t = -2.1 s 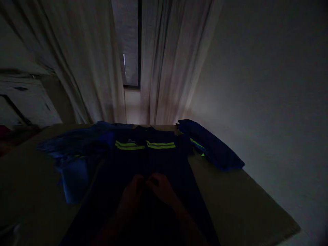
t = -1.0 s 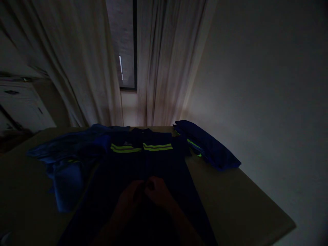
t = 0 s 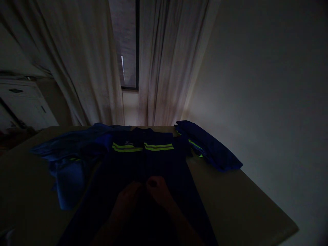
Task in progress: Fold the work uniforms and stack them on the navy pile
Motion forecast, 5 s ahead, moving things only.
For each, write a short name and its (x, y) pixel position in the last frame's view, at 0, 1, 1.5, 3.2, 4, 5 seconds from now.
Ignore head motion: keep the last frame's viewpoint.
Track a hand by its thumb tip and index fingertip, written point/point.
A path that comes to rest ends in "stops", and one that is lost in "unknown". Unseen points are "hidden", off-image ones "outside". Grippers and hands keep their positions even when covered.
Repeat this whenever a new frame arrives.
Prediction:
navy work shirt with neon stripes: (143, 182) (143, 182) (143, 182) (146, 191) (147, 186) (146, 185)
left hand: (139, 188)/(143, 190) (141, 184)/(142, 183) (141, 185)/(141, 180) (109, 221)/(114, 200) (143, 181)/(148, 175) (144, 178)/(147, 178)
right hand: (147, 184)/(145, 190) (143, 188)/(143, 187) (145, 185)/(144, 185) (173, 216)/(172, 201) (148, 177)/(148, 174) (148, 178)/(148, 178)

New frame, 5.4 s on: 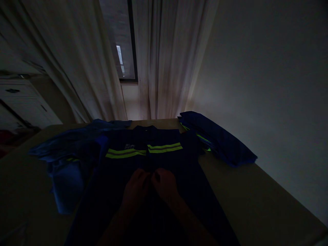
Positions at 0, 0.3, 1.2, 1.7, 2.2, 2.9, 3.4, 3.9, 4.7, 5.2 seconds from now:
left hand: (146, 178)/(151, 175) (146, 179)/(151, 177) (148, 176)/(149, 173) (148, 177)/(150, 176) (149, 183)/(147, 170) (147, 158)/(151, 151) (141, 150)/(141, 143) (144, 151)/(146, 144) (149, 148)/(147, 145) (150, 158)/(150, 150)
right hand: (153, 175)/(153, 178) (151, 175)/(152, 176) (151, 178)/(150, 176) (152, 174)/(150, 177) (152, 157)/(150, 152) (155, 152)/(153, 149) (147, 157)/(145, 148) (151, 153)/(146, 151) unknown

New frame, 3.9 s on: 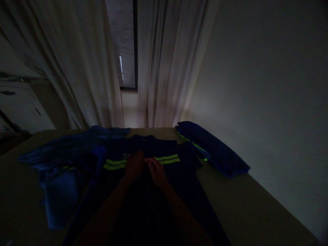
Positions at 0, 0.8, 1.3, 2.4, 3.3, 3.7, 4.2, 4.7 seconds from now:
left hand: (143, 160)/(145, 153) (147, 157)/(146, 154) (149, 167)/(149, 159) (136, 202)/(143, 189) (105, 162)/(113, 161) unknown

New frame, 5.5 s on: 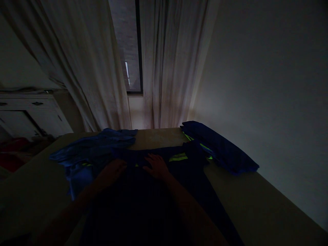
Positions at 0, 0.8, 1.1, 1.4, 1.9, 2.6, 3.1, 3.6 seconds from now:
navy work shirt with neon stripes: (153, 193) (158, 188) (158, 186) (158, 185) (158, 184) stops
left hand: (126, 166)/(127, 165) (173, 159)/(174, 150) (184, 164)/(182, 156) stops
right hand: (143, 167)/(144, 158) (197, 152)/(203, 153) (198, 155)/(200, 154) (196, 152)/(197, 149) (192, 144)/(193, 140) (197, 138)/(196, 136) (201, 143)/(196, 142) (202, 145)/(198, 144)

